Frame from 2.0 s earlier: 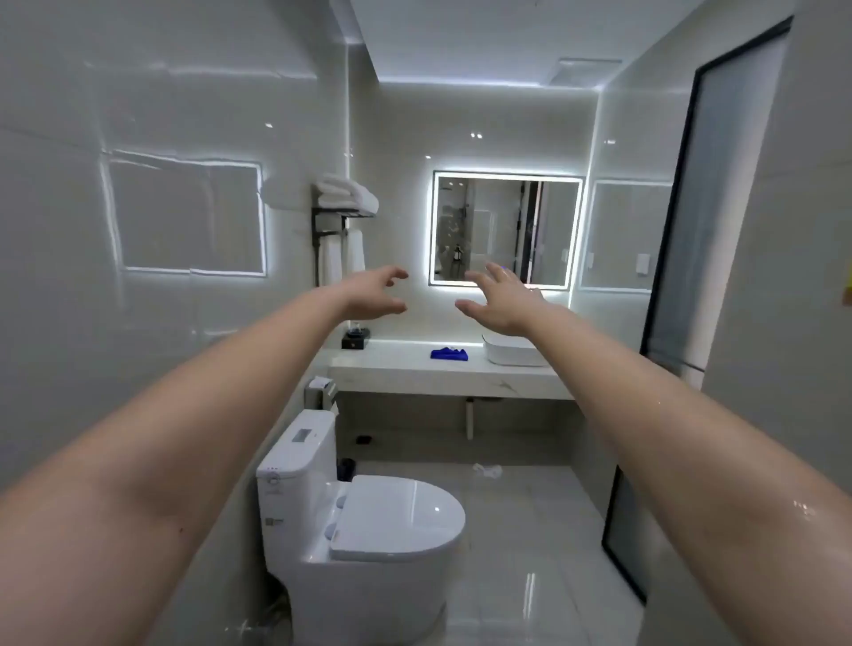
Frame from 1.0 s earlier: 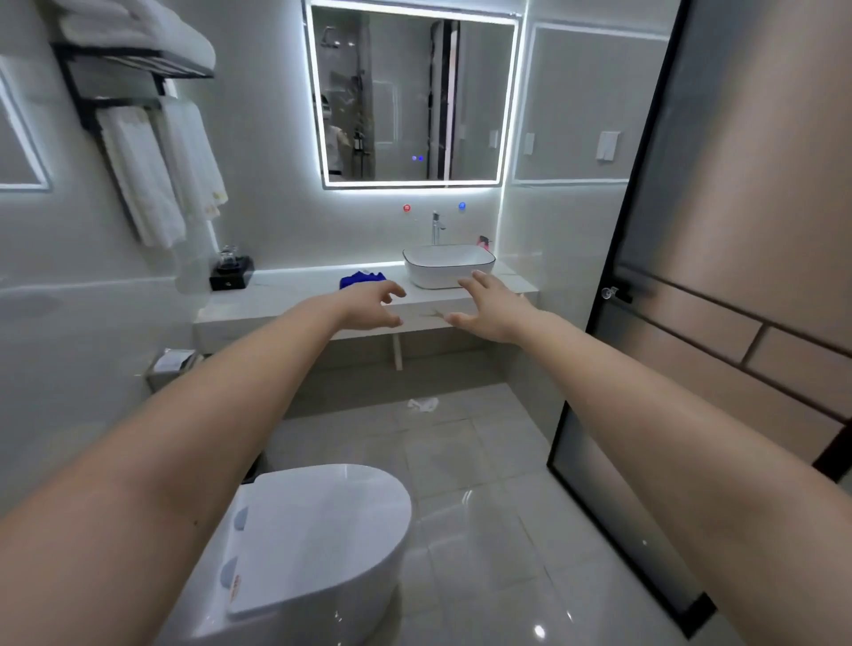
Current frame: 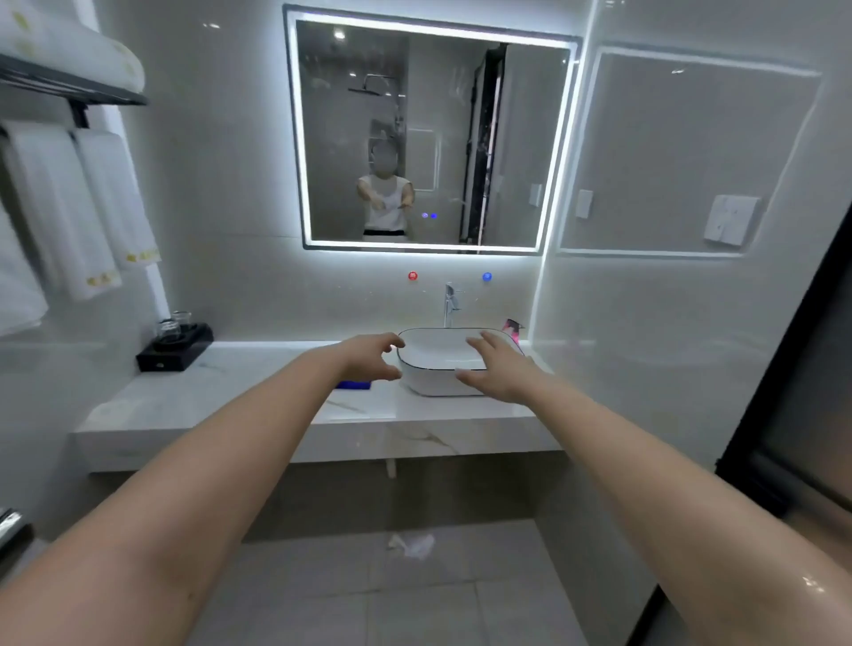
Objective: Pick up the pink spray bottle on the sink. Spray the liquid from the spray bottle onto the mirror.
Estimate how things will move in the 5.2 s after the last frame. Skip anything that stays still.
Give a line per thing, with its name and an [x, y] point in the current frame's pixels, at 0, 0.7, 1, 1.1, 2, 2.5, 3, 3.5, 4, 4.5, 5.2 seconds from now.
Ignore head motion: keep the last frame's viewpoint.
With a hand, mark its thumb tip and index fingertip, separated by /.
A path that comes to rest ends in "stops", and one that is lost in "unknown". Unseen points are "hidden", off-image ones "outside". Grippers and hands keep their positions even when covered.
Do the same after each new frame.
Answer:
pink spray bottle: [514, 334] [514, 334] [514, 334] [514, 334] [514, 334] [513, 333] [510, 318] [511, 274] [481, 264] [455, 275] [447, 274]
left hand: [400, 373]/[403, 343] [450, 283]/[453, 273] [464, 275]/[465, 266] [476, 266]/[476, 257] [497, 312]/[499, 307] [504, 323]/[503, 318] [502, 319]/[497, 313] [497, 267]/[492, 260] [470, 240]/[469, 240] [442, 253]/[442, 252] [438, 254]/[438, 249]
right hand: [455, 370]/[468, 334] [483, 284]/[491, 269] [495, 278]/[499, 260] [505, 276]/[507, 259] [512, 311]/[516, 305] [513, 327]/[514, 322] [511, 313]/[509, 311] [509, 262]/[510, 259] [475, 248]/[475, 245] [450, 257]/[451, 253] [443, 256]/[444, 253]

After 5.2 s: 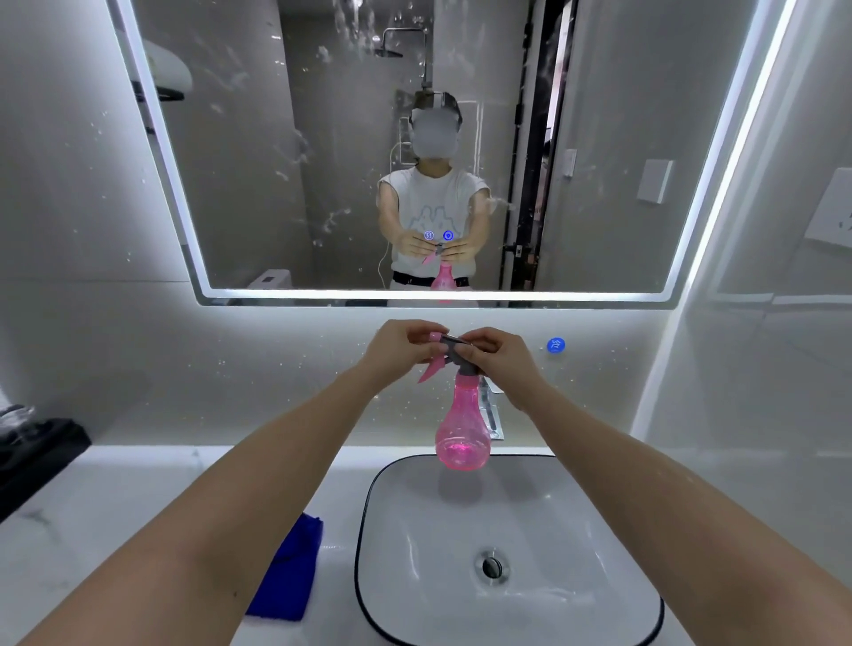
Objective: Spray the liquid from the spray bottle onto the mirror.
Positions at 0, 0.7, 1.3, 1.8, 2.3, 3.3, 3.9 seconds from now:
pink spray bottle: [465, 409] [447, 372] [389, 371] [363, 340] [300, 163] [94, 39] [54, 43]
left hand: [443, 347]/[445, 331] [444, 402]/[434, 374] [384, 409]/[390, 387] [356, 375]/[366, 350] [332, 202]/[305, 167] [135, 86]/[134, 53] [106, 89]/[117, 63]
right hand: [458, 349]/[460, 340] [443, 312]/[447, 303] [385, 303]/[385, 289] [336, 295]/[341, 291] [276, 113]/[276, 95] outside outside

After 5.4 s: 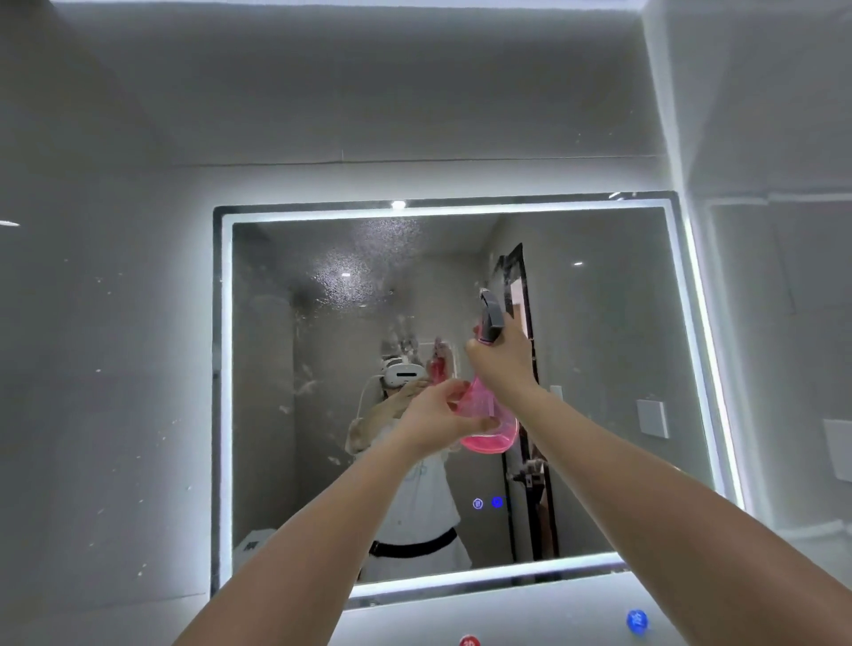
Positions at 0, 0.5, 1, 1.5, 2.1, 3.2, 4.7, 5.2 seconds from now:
pink spray bottle: [487, 393] [557, 409] [585, 393] [594, 398] [716, 378] [776, 368] [756, 456] [768, 477]
left hand: [503, 429]/[477, 391] [582, 446]/[537, 404] [603, 429]/[567, 387] [618, 429]/[572, 388] [741, 406]/[689, 370] [810, 395]/[748, 363] [785, 485]/[729, 449] [803, 506]/[747, 473]
right hand: [479, 347]/[481, 337] [540, 358]/[539, 348] [566, 343]/[574, 333] [578, 347]/[588, 335] [690, 334]/[704, 322] [754, 326]/[761, 315] [731, 409]/[735, 401] [732, 426]/[735, 422]

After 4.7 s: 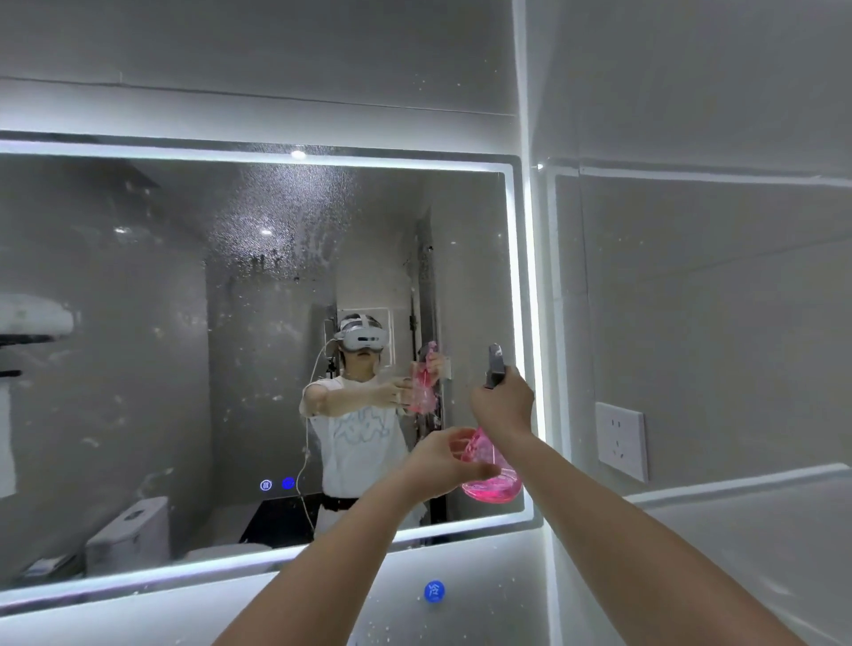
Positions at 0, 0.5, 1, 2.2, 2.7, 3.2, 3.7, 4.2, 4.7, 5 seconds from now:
pink spray bottle: [491, 444] [502, 465] [507, 484] [362, 576] [246, 596] [162, 527] outside outside outside outside
left hand: [501, 475]/[481, 435] [517, 496]/[493, 459] [526, 517]/[500, 475] [384, 615]/[353, 562] outside/[238, 568] [145, 577]/[158, 504] outside outside outside outside
right hand: [483, 393]/[482, 385] [482, 411]/[484, 408] [490, 427]/[489, 422] [335, 516]/[333, 502] [245, 515]/[246, 486] [171, 450]/[176, 437] outside outside outside outside

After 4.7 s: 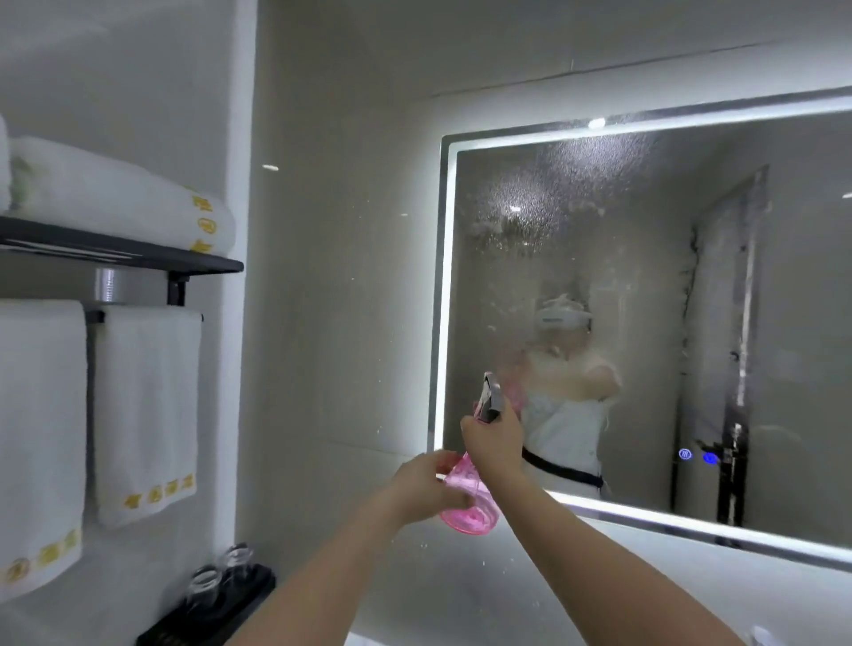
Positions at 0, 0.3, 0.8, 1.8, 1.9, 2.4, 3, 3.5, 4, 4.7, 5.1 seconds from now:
pink spray bottle: [474, 476] [474, 529] outside outside outside outside [656, 611] outside outside outside outside
left hand: [468, 499]/[468, 462] [483, 568]/[467, 514] outside/[454, 631] outside outside outside outside/[646, 602] outside outside outside outside
right hand: [474, 423]/[474, 399] [468, 468]/[468, 451] [453, 577]/[449, 553] [778, 619]/[771, 590] [809, 623]/[807, 603] [740, 610]/[726, 576] [648, 561]/[646, 546] [851, 616]/[849, 602] outside outside outside

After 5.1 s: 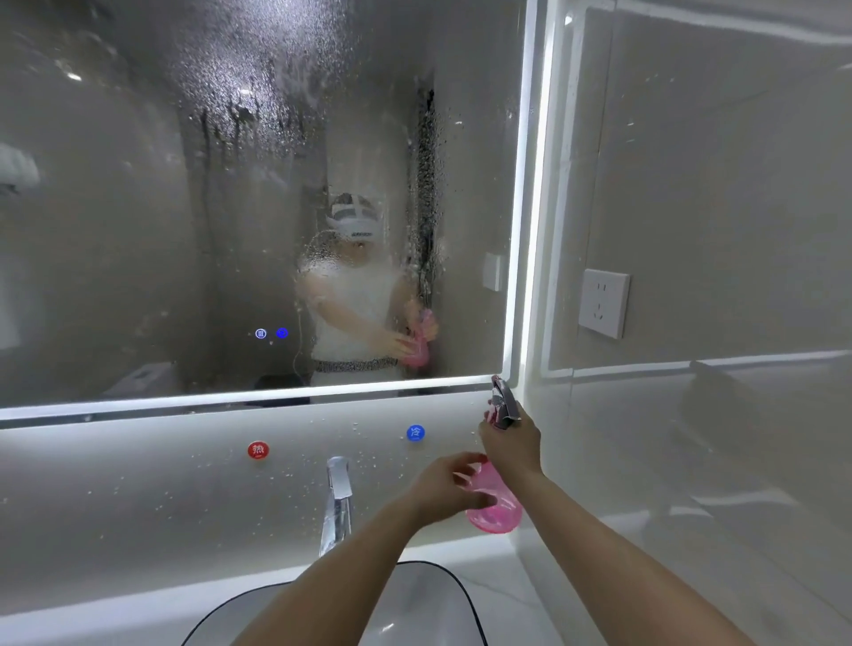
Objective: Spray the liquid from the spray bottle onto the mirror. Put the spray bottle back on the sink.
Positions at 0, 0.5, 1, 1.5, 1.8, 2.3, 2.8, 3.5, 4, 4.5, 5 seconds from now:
pink spray bottle: [495, 474] [425, 535] [356, 541] [359, 550] [384, 543] [422, 546] [446, 512] [470, 550] [465, 556] [465, 542] [465, 542]
left hand: [493, 497]/[488, 455] [391, 431]/[394, 431] [342, 458]/[343, 446] [329, 457]/[332, 451] [354, 445]/[353, 456] [394, 455]/[395, 464] [391, 470]/[390, 471] [448, 563]/[446, 548] [445, 554]/[443, 545] [326, 509]/[333, 494] outside
right hand: [488, 426]/[484, 417] [401, 481]/[400, 488] [347, 459]/[341, 453] [344, 462]/[342, 458] [365, 457]/[363, 456] [407, 464]/[403, 460] [446, 451]/[445, 447] [470, 513]/[458, 508] [464, 517]/[459, 511] [343, 492]/[351, 471] outside/[19, 586]

